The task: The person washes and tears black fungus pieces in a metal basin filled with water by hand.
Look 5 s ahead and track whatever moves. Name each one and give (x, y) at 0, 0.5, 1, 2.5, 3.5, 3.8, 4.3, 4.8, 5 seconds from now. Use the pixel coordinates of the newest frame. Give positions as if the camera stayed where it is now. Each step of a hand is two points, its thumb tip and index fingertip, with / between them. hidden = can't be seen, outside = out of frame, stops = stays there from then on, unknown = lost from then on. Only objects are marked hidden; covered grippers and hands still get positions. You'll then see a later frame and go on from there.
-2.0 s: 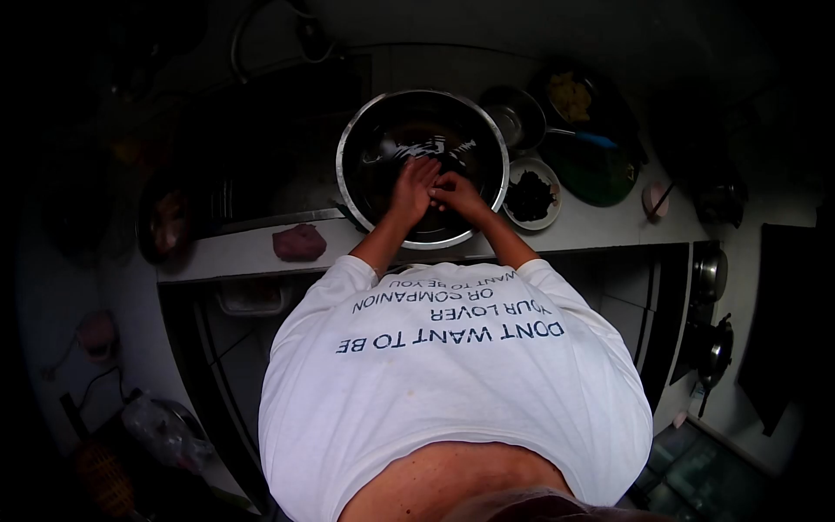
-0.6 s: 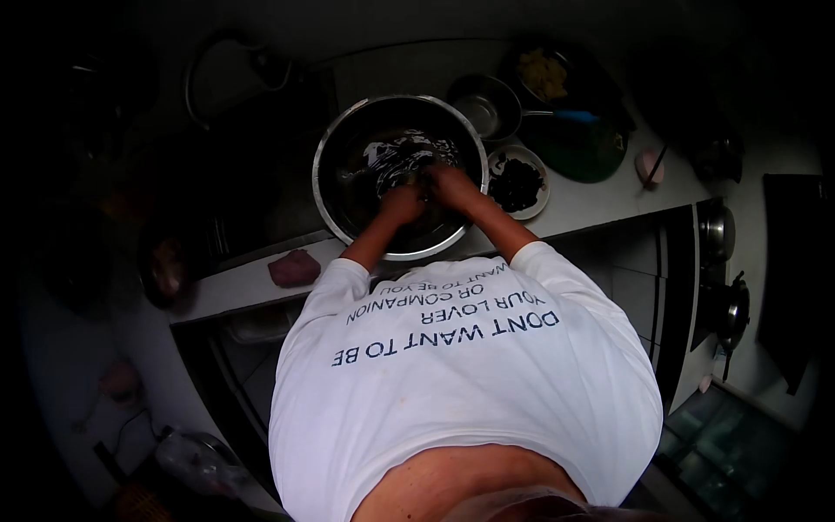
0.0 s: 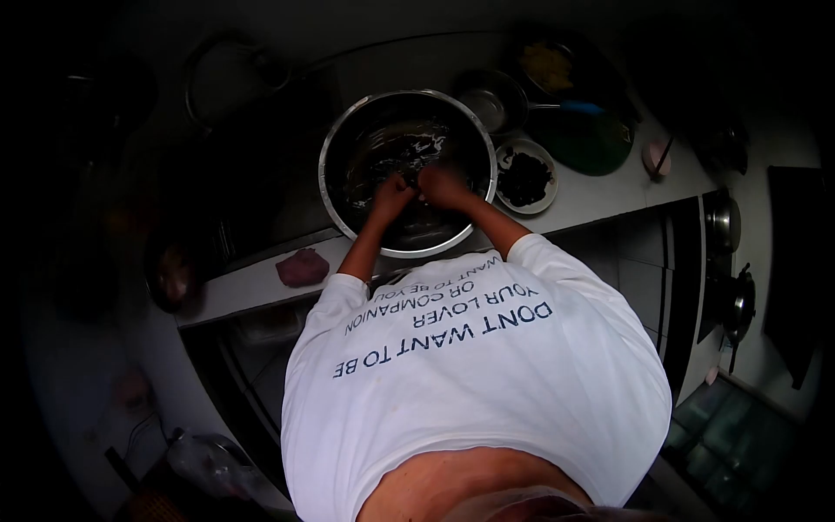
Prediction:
left hand: (410, 191)/(403, 188) (408, 178)/(410, 178) (413, 182)/(410, 181) (404, 174)/(404, 181) (417, 186)/(416, 182) (417, 193)/(415, 187) (402, 186)/(401, 188) (414, 184)/(412, 183) (414, 180)/(414, 189)
right hand: (421, 185)/(420, 185) (417, 184)/(417, 176) (417, 180)/(416, 174) (420, 177)/(417, 182) (427, 170)/(425, 180) (426, 179)/(431, 182) (436, 168)/(437, 166) (422, 186)/(419, 179) (427, 177)/(424, 172)

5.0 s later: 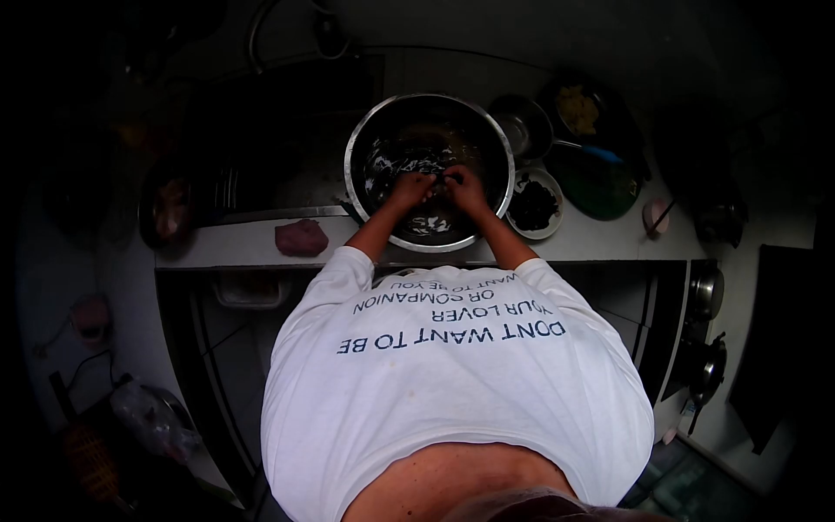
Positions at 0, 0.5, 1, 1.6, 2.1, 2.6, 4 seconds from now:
left hand: (435, 179)/(432, 188) (435, 170)/(431, 170) (421, 168)/(430, 162) (431, 179)/(434, 173) (433, 179)/(440, 179) (421, 181)/(424, 172) (435, 178)/(440, 179)

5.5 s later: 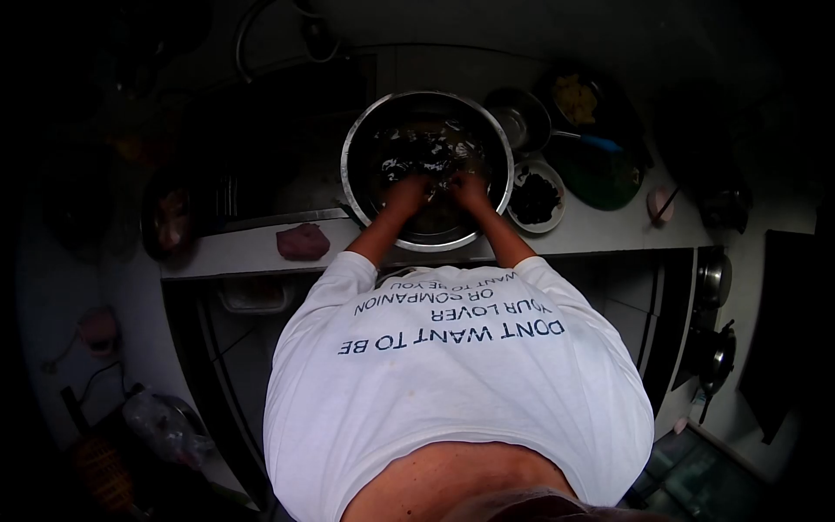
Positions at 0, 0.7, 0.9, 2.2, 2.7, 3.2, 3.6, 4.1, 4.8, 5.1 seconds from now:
left hand: (426, 196)/(427, 184) (433, 185)/(435, 178) (434, 182)/(435, 175) (434, 178)/(435, 177) (438, 180)/(441, 176) (438, 181)/(432, 185) (433, 172)/(432, 180) (430, 172)/(434, 174) (438, 181)/(440, 175) (432, 174)/(436, 174)
right hand: (451, 186)/(453, 181) (446, 177)/(442, 172) stops

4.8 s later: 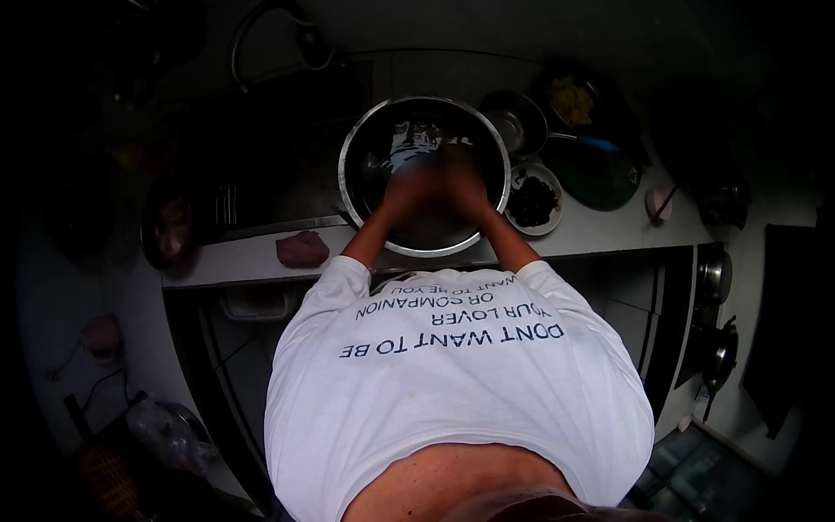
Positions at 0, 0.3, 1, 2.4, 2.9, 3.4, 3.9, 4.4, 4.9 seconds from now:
black fungus piece: (436, 184) (435, 183) (492, 179) hidden hidden hidden hidden hidden hidden
left hand: (435, 186)/(437, 180) (429, 180)/(433, 180) (426, 183)/(425, 176) (406, 207)/(407, 204) (425, 195)/(426, 188) (428, 195)/(428, 193) (436, 200)/(431, 196) (432, 197)/(428, 195) (425, 195)/(423, 193)
right hand: (444, 185)/(443, 179) (438, 184)/(439, 183) (495, 163)/(492, 174) (438, 210)/(431, 200) (442, 194)/(439, 183) (445, 194)/(438, 187) (444, 191)/(438, 190) (442, 191)/(440, 188) (446, 182)/(444, 178)

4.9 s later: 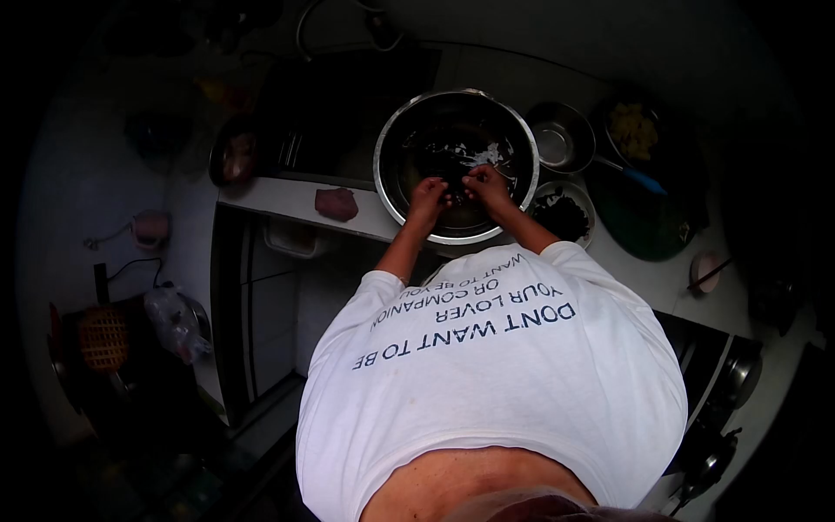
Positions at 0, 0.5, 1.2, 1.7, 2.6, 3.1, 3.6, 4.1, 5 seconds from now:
right hand: (469, 176)/(469, 172) (456, 186)/(455, 184) (460, 190)/(459, 189) (464, 189)/(464, 192) (465, 190)/(462, 192) (469, 189)/(471, 185) (453, 186)/(451, 185) (453, 185)/(451, 183) (468, 183)/(466, 180)

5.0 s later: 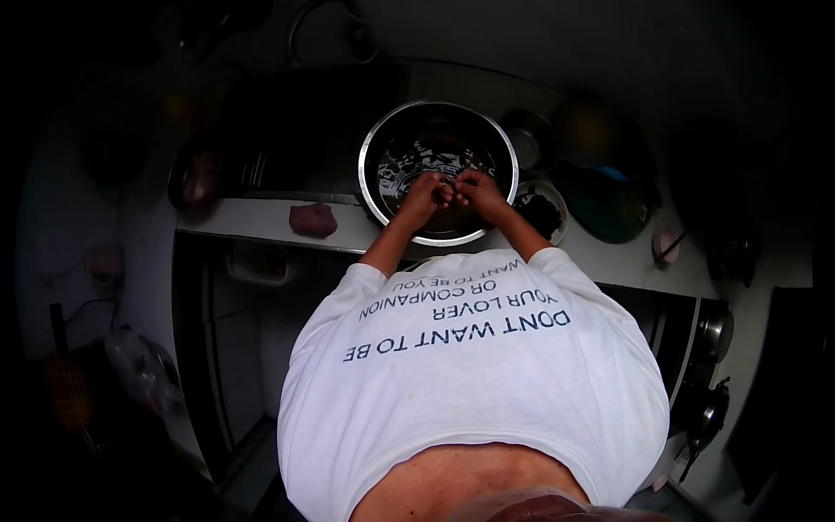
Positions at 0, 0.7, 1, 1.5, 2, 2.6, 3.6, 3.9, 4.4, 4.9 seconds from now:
black fungus piece: (451, 187) (439, 190) (439, 189) (435, 181) (437, 180) (438, 180) (428, 182) (438, 181) (530, 185) hidden
left hand: (438, 176)/(446, 179) (419, 170)/(430, 178) (409, 160)/(429, 169) (419, 180)/(423, 168) (424, 184)/(427, 174) (422, 179)/(427, 172) (415, 168)/(430, 166) (426, 178)/(429, 161) (430, 178)/(431, 170) (470, 183)/(475, 176)
right hand: (458, 185)/(455, 183) (447, 188)/(442, 189) (444, 181)/(437, 181) (445, 180)/(440, 178) (433, 182)/(431, 181) (445, 178)/(440, 174) (430, 180)/(431, 179) (439, 182)/(442, 178) (529, 180)/(531, 175) (501, 192)/(499, 183)

